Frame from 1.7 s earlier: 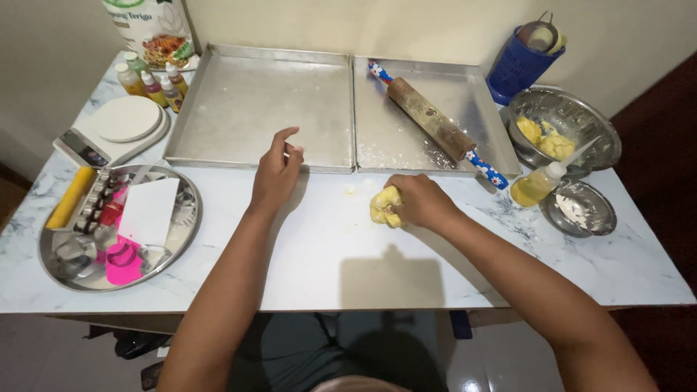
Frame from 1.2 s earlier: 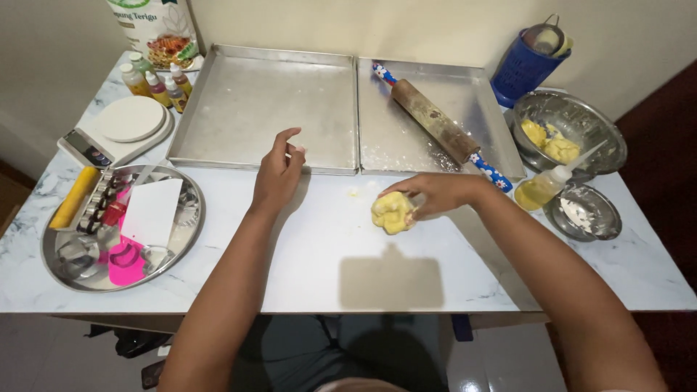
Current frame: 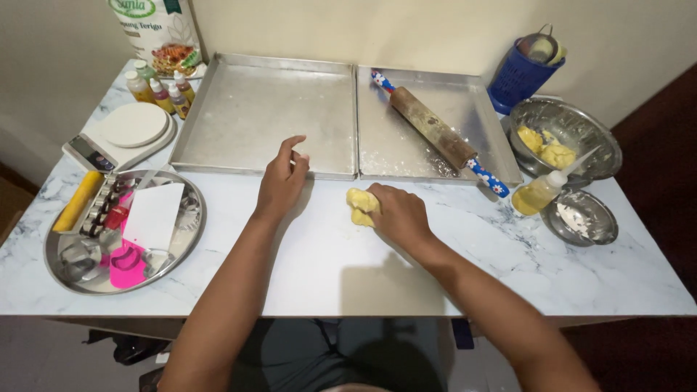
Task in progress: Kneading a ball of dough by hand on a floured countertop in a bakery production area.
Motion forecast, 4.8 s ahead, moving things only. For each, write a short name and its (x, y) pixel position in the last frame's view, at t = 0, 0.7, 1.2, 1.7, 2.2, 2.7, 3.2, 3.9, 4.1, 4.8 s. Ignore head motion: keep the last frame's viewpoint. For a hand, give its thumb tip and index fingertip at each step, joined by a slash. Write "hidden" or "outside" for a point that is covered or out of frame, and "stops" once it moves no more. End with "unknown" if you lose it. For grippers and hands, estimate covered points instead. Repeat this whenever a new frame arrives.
yellow dough ball: (364, 206) (365, 214) (373, 187) (361, 197) (360, 200) (359, 204) stops
right hand: (365, 206)/(367, 198) (360, 230)/(342, 193) (374, 188)/(363, 163) (376, 199)/(359, 181) (369, 210)/(364, 167) (356, 226)/(354, 194) (356, 209)/(358, 191) (367, 230)/(353, 184) (363, 241)/(351, 184) (363, 225)/(359, 196)

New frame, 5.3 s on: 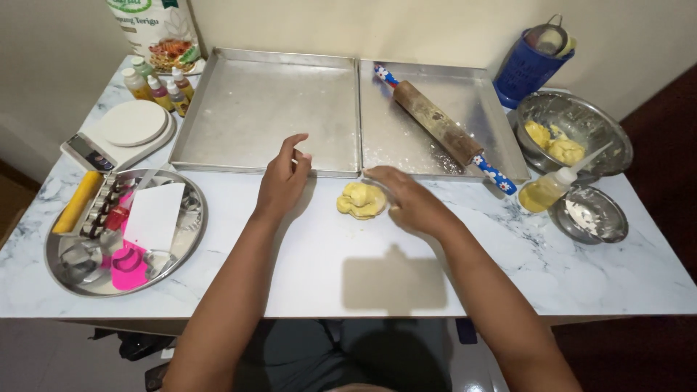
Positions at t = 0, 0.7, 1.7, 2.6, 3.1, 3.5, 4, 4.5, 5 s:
right hand: (399, 208)/(365, 172) (394, 195)/(370, 164) (389, 191)/(355, 172) (381, 202)/(374, 167) (383, 205)/(370, 179) (385, 205)/(367, 180) (380, 208)/(391, 152) (389, 202)/(370, 177) (383, 206)/(363, 182)

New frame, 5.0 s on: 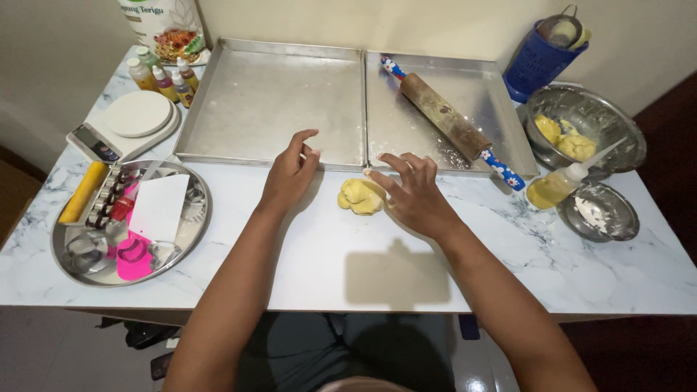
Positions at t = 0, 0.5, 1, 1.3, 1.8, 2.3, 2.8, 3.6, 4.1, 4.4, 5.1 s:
yellow dough ball: (362, 196) (362, 196) (362, 196) (362, 196) (362, 196) (362, 196) (360, 196) (352, 197) (391, 202) (390, 199) (382, 187)
right hand: (389, 199)/(369, 175) (402, 191)/(404, 140) (415, 195)/(405, 144) (417, 196)/(406, 144) (415, 197)/(401, 149) (381, 204)/(383, 160) (379, 208)/(377, 168) (348, 214)/(342, 190) (403, 217)/(386, 182) (398, 211)/(383, 174) (383, 194)/(374, 168)

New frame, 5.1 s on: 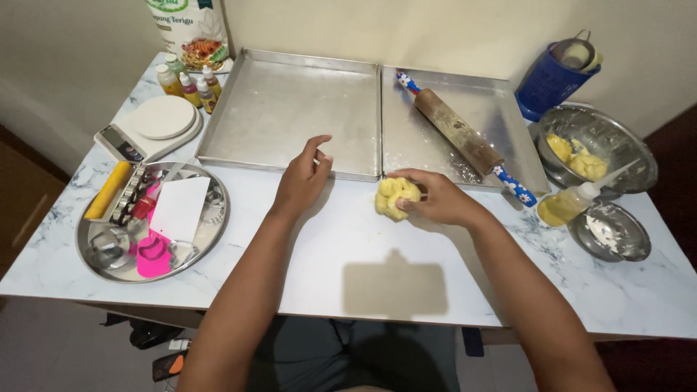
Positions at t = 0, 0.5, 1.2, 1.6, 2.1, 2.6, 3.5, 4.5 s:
yellow dough ball: (396, 198) (378, 193) (392, 191) (375, 206) (383, 214) (378, 220) (385, 223) (410, 207)
right hand: (397, 205)/(389, 179) (376, 200)/(369, 174) (392, 193)/(393, 171) (375, 210)/(368, 188) (402, 224)/(391, 185) (379, 248)/(380, 205) (387, 247)/(376, 207) (416, 221)/(407, 186)

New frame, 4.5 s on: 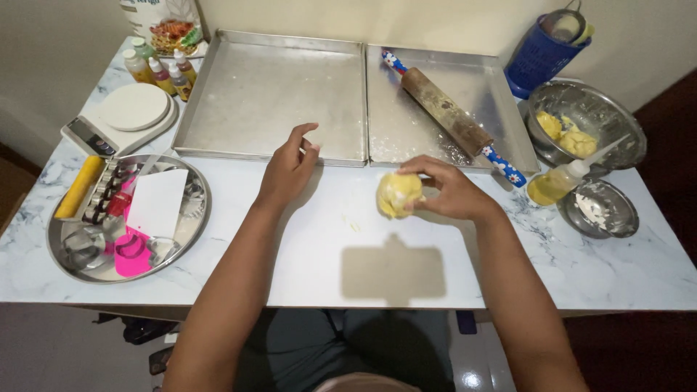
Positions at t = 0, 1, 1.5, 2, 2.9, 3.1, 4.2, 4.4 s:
yellow dough ball: (399, 194) (354, 194) (357, 214) (347, 212) (354, 218) (349, 209) stops
left hand: (315, 148)/(314, 127) (315, 147)/(313, 127) (316, 145)/(313, 126) (315, 144)/(314, 125) (313, 145)/(312, 126) (314, 146)/(313, 126) (331, 175)/(334, 176) (338, 196)/(336, 190)
right hand: (405, 209)/(396, 173) (353, 207)/(358, 180) (361, 237)/(347, 193) (350, 225)/(337, 198) (354, 242)/(356, 204) (352, 228)/(357, 196) (367, 209)/(356, 187) (364, 210)/(355, 191)

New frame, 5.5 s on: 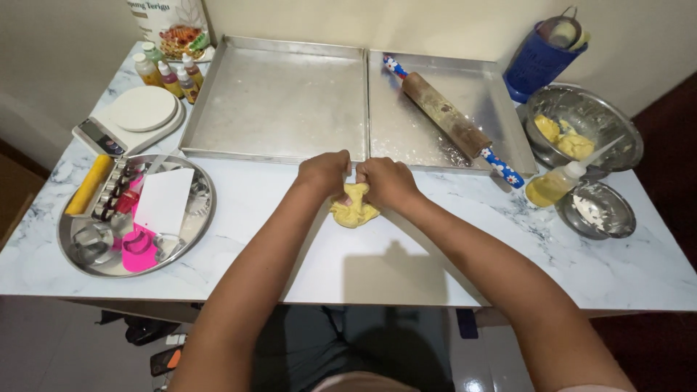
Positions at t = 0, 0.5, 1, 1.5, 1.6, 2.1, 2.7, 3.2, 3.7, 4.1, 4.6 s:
left hand: (346, 207)/(343, 172) (343, 208)/(340, 170) (347, 208)/(341, 175) (346, 209)/(334, 165) (347, 209)/(334, 164) (347, 210)/(333, 163) (343, 207)/(333, 161) (347, 209)/(336, 158) (344, 209)/(345, 153) stops
right hand: (367, 199)/(366, 186) (366, 203)/(364, 188) (373, 179)/(337, 170) (372, 184)/(344, 176) (371, 188)/(345, 175) (367, 197)/(340, 190) (365, 201)/(334, 206) (383, 198)/(354, 199) (374, 182)/(366, 175) (347, 190)/(351, 195) (353, 194)/(353, 196)

